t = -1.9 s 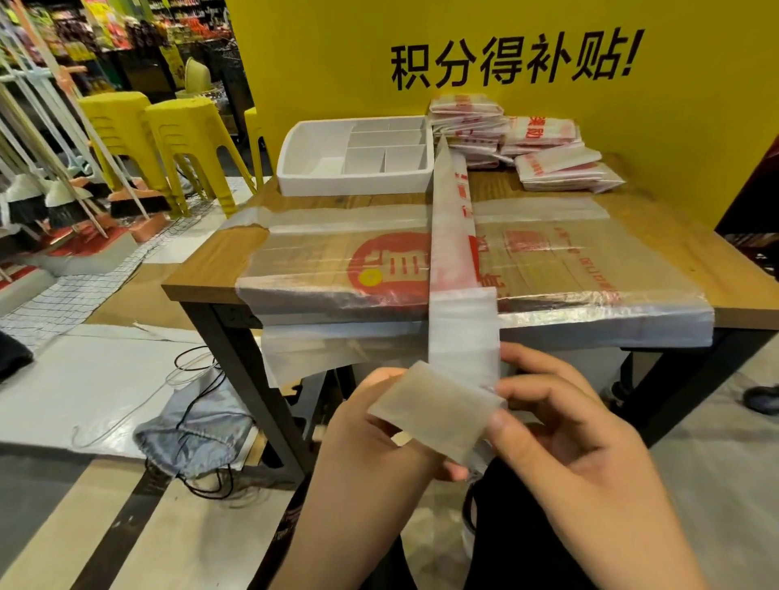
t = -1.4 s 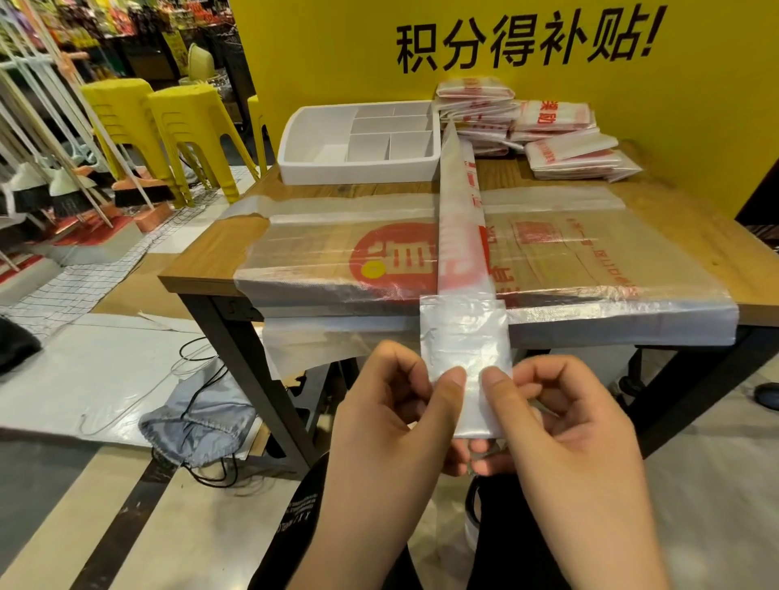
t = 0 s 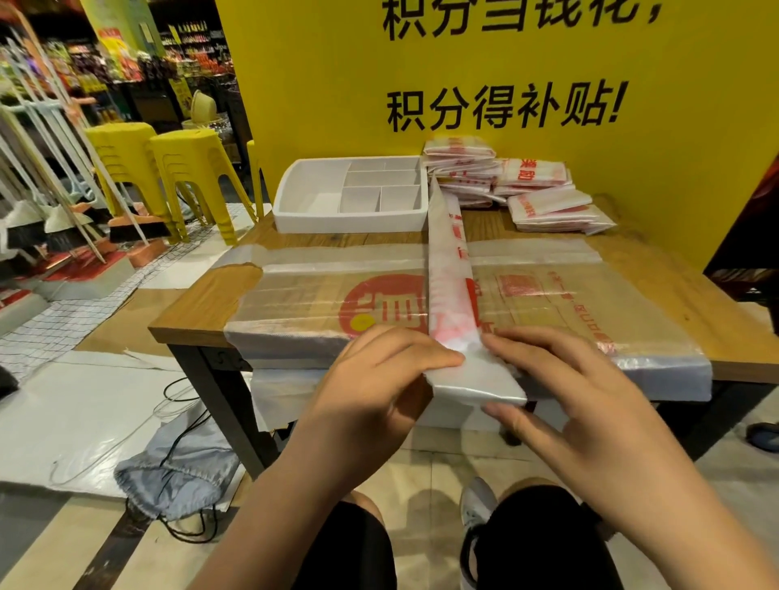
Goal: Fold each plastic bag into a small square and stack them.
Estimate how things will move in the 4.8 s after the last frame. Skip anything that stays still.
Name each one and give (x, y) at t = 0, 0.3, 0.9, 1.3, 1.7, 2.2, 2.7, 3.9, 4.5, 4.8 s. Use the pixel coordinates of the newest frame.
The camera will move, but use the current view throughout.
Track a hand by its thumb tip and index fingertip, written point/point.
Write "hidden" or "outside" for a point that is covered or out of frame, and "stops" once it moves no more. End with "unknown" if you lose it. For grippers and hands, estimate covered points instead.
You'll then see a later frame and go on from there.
translucent plastic bag with red print: (455, 310) (455, 280) (457, 271) (464, 274) (466, 274) (468, 269) (470, 272) (463, 276) (456, 269) (457, 267)
left hand: (429, 374)/(450, 352) (441, 348)/(451, 335) (456, 308)/(448, 274) (460, 314)/(462, 261) (473, 313)/(466, 264) (476, 307)/(476, 261) (480, 326)/(473, 275) (431, 314)/(454, 303) (452, 285)/(440, 248) (452, 290)/(447, 267)
right hand: (491, 410)/(480, 343) (484, 353)/(474, 346) (478, 310)/(473, 272) (485, 317)/(480, 292) (478, 319)/(475, 286) (476, 320)/(460, 274) (488, 357)/(470, 273) (492, 317)/(468, 306) (466, 278)/(471, 240) (465, 280)/(476, 263)

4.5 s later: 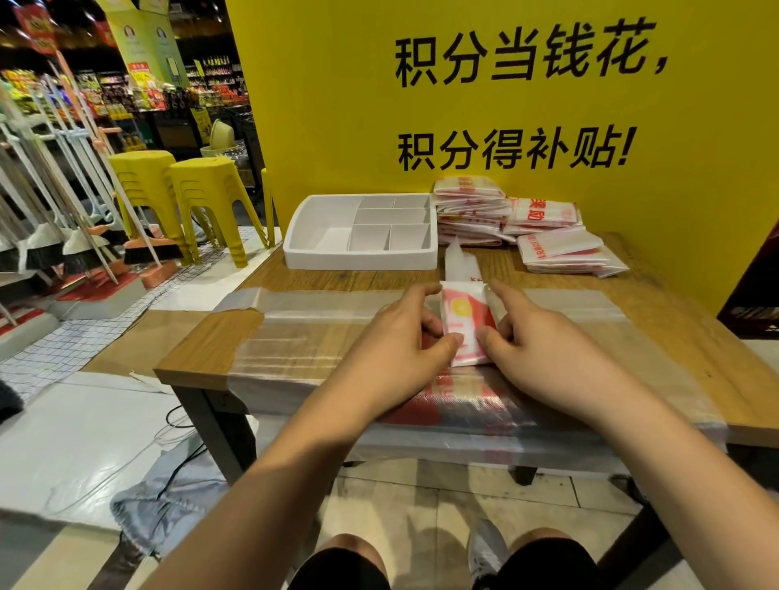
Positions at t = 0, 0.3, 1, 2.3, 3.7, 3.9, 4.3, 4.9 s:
translucent plastic bag with red print: (465, 316) (466, 314) (475, 317) (469, 323) (475, 337) (478, 310) (464, 313) (465, 319)
left hand: (461, 334)/(450, 295) (461, 338)/(456, 312) (449, 336)/(463, 309) (458, 351)/(457, 304) (443, 365)/(449, 342) (449, 340)/(442, 338) (446, 313)/(442, 297) (496, 345)/(452, 306)
right hand: (475, 327)/(481, 286) (474, 329)/(485, 309) (486, 332)/(473, 300) (537, 339)/(499, 310) (482, 361)/(466, 343) (475, 337)/(470, 328) (466, 317)/(470, 280) (486, 308)/(470, 301)

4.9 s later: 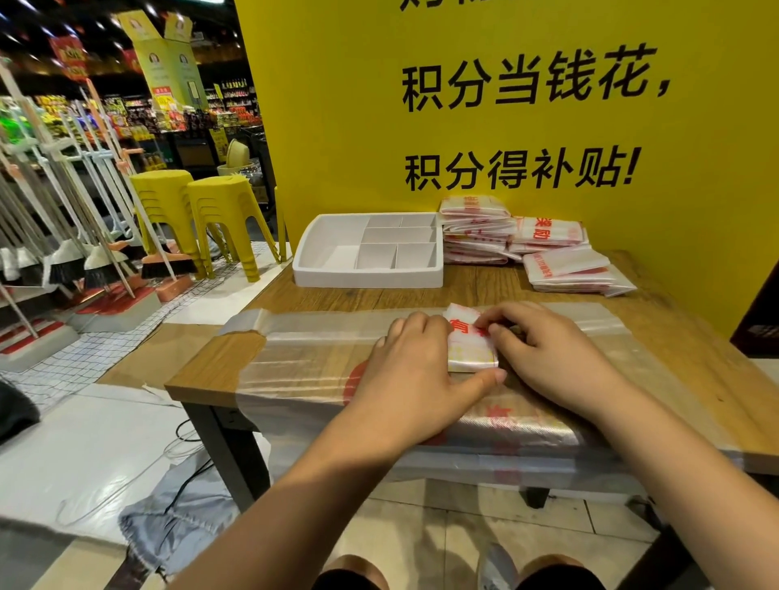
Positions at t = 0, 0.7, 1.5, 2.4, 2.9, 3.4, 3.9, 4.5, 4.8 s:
translucent plastic bag with red print: (470, 338) (459, 346) (467, 351) (461, 353) (472, 346) (489, 325) (483, 269) (469, 270) (481, 271)
translucent plastic bag with red print: (484, 401) (484, 401) (484, 401) (484, 401) (484, 401) (484, 401) (484, 401) (484, 401) (451, 360)
left hand: (500, 366)/(457, 325) (444, 362)/(450, 323) (458, 345)/(454, 321) (451, 378)/(443, 323) (431, 354)/(443, 311) (450, 348)/(451, 294) (440, 346)/(441, 335) (435, 347)/(441, 335) (431, 356)/(443, 328)
right hand: (491, 328)/(475, 320) (480, 333)/(477, 316) (479, 330)/(472, 328) (493, 353)/(467, 320) (497, 350)/(492, 327) (517, 322)/(514, 289) (503, 262)/(500, 242) (483, 271)/(490, 276) (468, 388)/(457, 349)

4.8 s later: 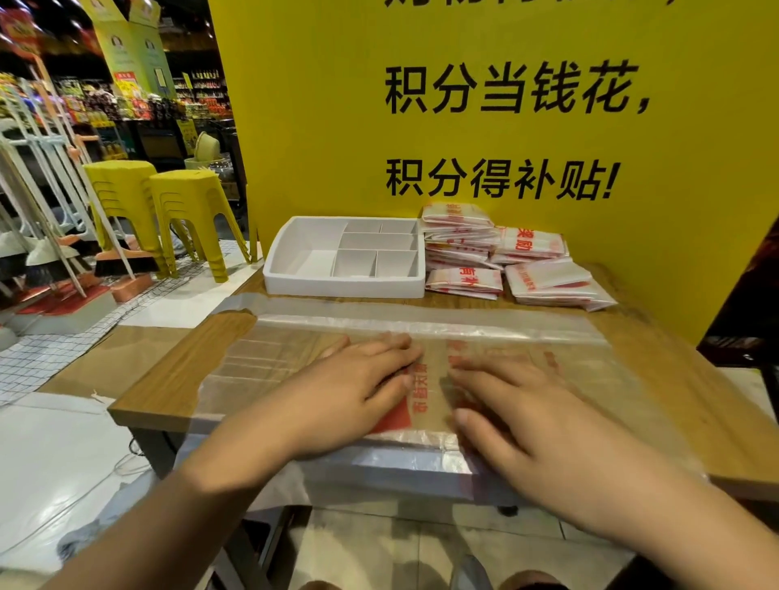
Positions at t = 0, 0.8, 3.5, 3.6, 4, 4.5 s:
translucent plastic bag with red print: (438, 387) (459, 395) hidden (501, 251) (448, 391) (435, 381)
left hand: (414, 377)/(426, 345) (319, 493)/(356, 409) (494, 567)/(494, 362) (424, 511)/(417, 364) (212, 531)/(216, 375) (327, 470)/(370, 433)
right hand: (457, 419)/(442, 371) (516, 538)/(485, 410) unknown

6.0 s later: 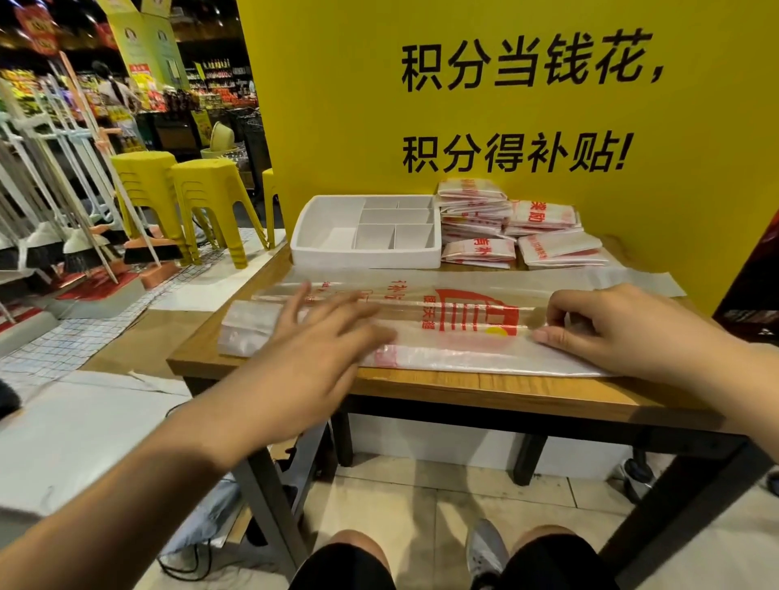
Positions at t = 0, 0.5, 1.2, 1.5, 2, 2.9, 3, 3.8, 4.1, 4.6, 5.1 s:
translucent plastic bag with red print: (438, 326) (438, 324) (440, 334) (440, 332) (441, 333) (436, 324) (437, 320) (430, 314) (431, 314) (449, 330) (444, 347)
left hand: (369, 360)/(400, 327) (363, 385)/(372, 322) (355, 390)/(378, 348) (349, 374)/(376, 357) (356, 373)/(385, 337) (349, 326)/(362, 335) (354, 313)/(360, 323) (380, 319)/(399, 297) (359, 326)/(360, 294) (346, 356)/(345, 299) (354, 383)/(379, 335)
right hand: (531, 334)/(546, 328) (600, 317)/(655, 328) (509, 412)/(495, 360) (531, 387)/(514, 371) (526, 401)/(500, 358) (527, 336)/(528, 338) (517, 320)/(522, 323) (472, 330)/(450, 298) (478, 339)/(466, 305) (554, 348)/(544, 308) (508, 412)/(496, 337)

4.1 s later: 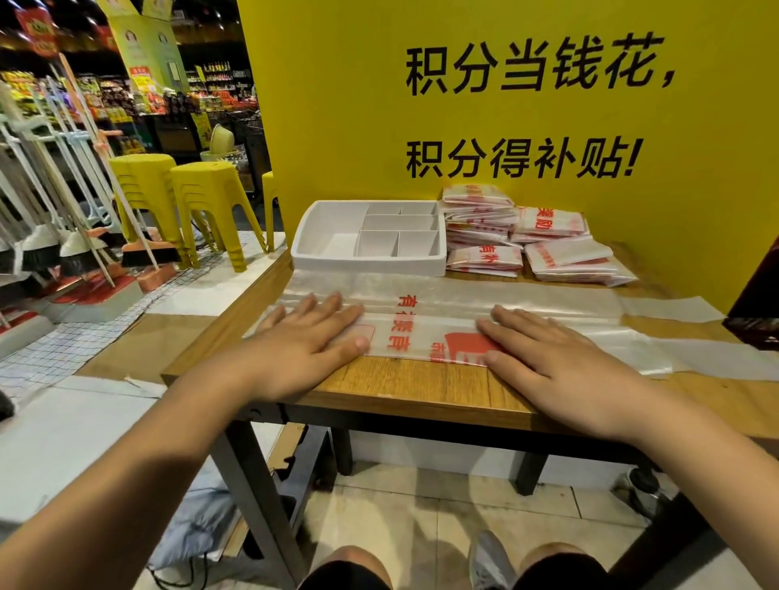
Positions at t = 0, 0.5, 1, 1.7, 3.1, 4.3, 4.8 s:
translucent plastic bag with red print: (438, 326) (458, 344) (453, 362) (458, 320) (468, 337) (486, 311) (417, 360)
left hand: (363, 338)/(363, 304) (350, 372)/(349, 310) (359, 401)/(384, 348) (372, 305)/(368, 294) (355, 332)/(354, 294) (391, 279)/(373, 203) (431, 466)/(435, 412)
right hand: (489, 353)/(474, 316) (569, 364)/(556, 319) (524, 436)/(507, 351) (516, 326)/(527, 309) (559, 339)/(544, 303) (476, 298)/(465, 291) (406, 297)/(416, 303)

